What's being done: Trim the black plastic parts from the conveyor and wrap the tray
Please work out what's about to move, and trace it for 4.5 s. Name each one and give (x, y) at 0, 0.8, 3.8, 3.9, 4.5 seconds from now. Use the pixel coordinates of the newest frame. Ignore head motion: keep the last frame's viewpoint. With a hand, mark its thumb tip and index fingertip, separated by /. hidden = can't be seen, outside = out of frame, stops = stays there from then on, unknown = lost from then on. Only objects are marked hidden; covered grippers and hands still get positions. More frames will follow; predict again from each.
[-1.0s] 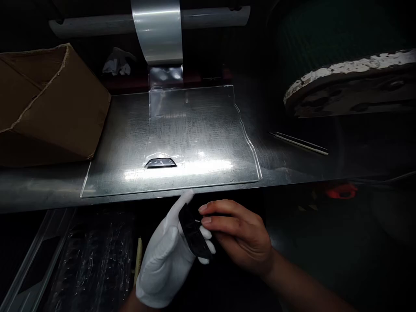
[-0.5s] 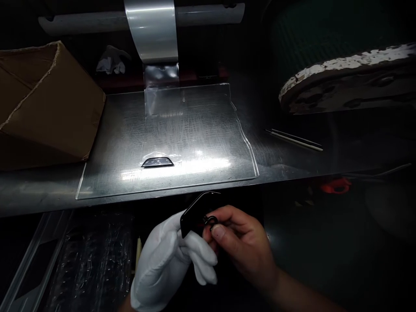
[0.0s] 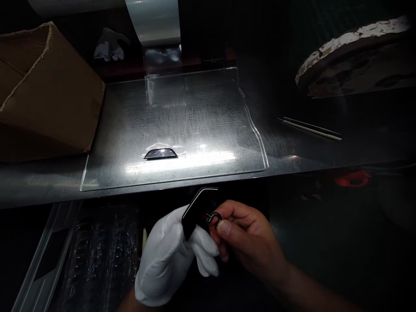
black trapezoid plastic part: (197, 211) (196, 208) hidden hidden (152, 234)
thin metal trimming knife: (311, 128) (311, 128) (321, 118) (326, 114) (176, 217)
left hand: (179, 220)/(210, 241) (175, 216)/(205, 231) unknown
right hand: (216, 224)/(212, 224) (213, 222)/(210, 221) (304, 123)/(301, 120) (297, 126)/(290, 128) (187, 220)/(168, 209)

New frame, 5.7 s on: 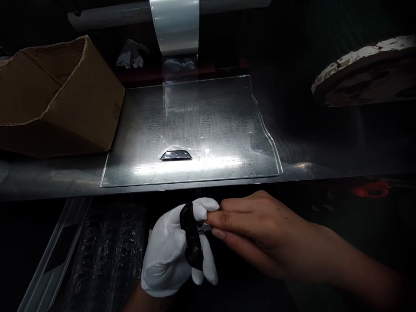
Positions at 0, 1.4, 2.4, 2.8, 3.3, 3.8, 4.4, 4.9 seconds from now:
black trapezoid plastic part: (191, 235) (198, 237) (187, 224) (185, 220) (189, 221) (181, 212) (179, 208) (178, 207)
thin metal trimming knife: (212, 227) (214, 207) (208, 208) (207, 214) (209, 216) stops
left hand: (182, 225)/(208, 210) (205, 238)/(215, 225) (184, 221)/(201, 198) (184, 217)/(197, 192) (188, 215)/(198, 196) (180, 208)/(183, 192) (177, 203)/(179, 189) (176, 204)/(177, 188)
right hand: (220, 234)/(201, 230) (220, 211)/(205, 196) (215, 214)/(222, 225) (221, 219)/(219, 225) (233, 225)/(221, 228) (228, 221)/(219, 222) (237, 220)/(224, 226) (233, 219)/(224, 224)

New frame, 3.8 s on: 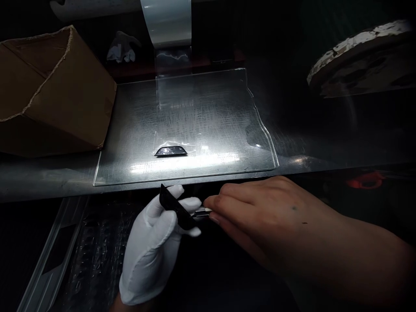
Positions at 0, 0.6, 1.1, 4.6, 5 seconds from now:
black trapezoid plastic part: (176, 208) (174, 204) (172, 203) (249, 218) (204, 205)
thin metal trimming knife: (207, 212) (207, 212) (206, 211) (326, 140) (326, 140)
left hand: (175, 204)/(178, 187) (172, 199)/(174, 185) (170, 200)/(172, 184) (233, 224)/(244, 197) (193, 211)/(199, 182)
right hand: (224, 216)/(215, 217) (233, 214)/(220, 220) (229, 214)/(220, 219) unknown

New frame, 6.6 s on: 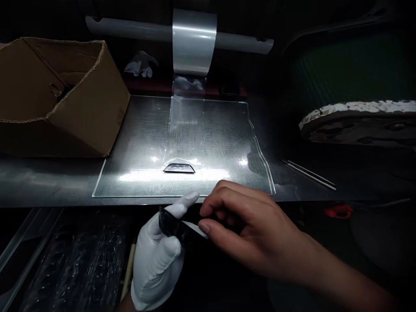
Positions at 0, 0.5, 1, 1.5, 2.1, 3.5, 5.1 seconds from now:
black trapezoid plastic part: (181, 230) (196, 233) (196, 239) (183, 231) (187, 235) (201, 246) (181, 156)
left hand: (176, 234)/(185, 206) (206, 240)/(206, 214) (206, 242)/(210, 216) (191, 237)/(193, 208) (197, 240)/(202, 207) (202, 245)/(201, 222) unknown
right hand: (207, 224)/(204, 220) (214, 235)/(215, 233) (224, 216)/(226, 221) (221, 256)/(203, 232) (224, 266)/(210, 253) (257, 266)/(253, 257) (315, 175)/(312, 169)

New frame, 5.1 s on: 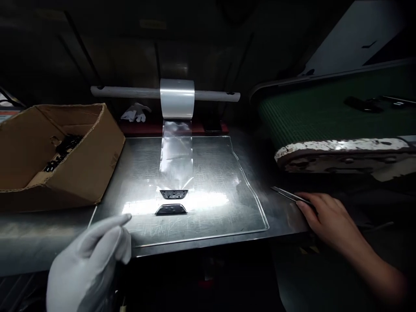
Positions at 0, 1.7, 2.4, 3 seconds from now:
black trapezoid plastic part: (171, 209) (171, 209) (180, 209) (127, 256)
thin metal trimming knife: (299, 198) (267, 199) (297, 199) (297, 199)
right hand: (301, 204)/(298, 198) (272, 200)/(265, 199) (197, 199)/(188, 198) (199, 208)/(187, 201)

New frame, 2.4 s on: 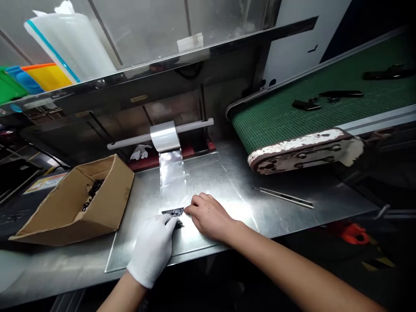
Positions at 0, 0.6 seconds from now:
black trapezoid plastic part: (177, 224) (135, 263)
left hand: (170, 224)/(178, 220) (137, 271)/(142, 265)

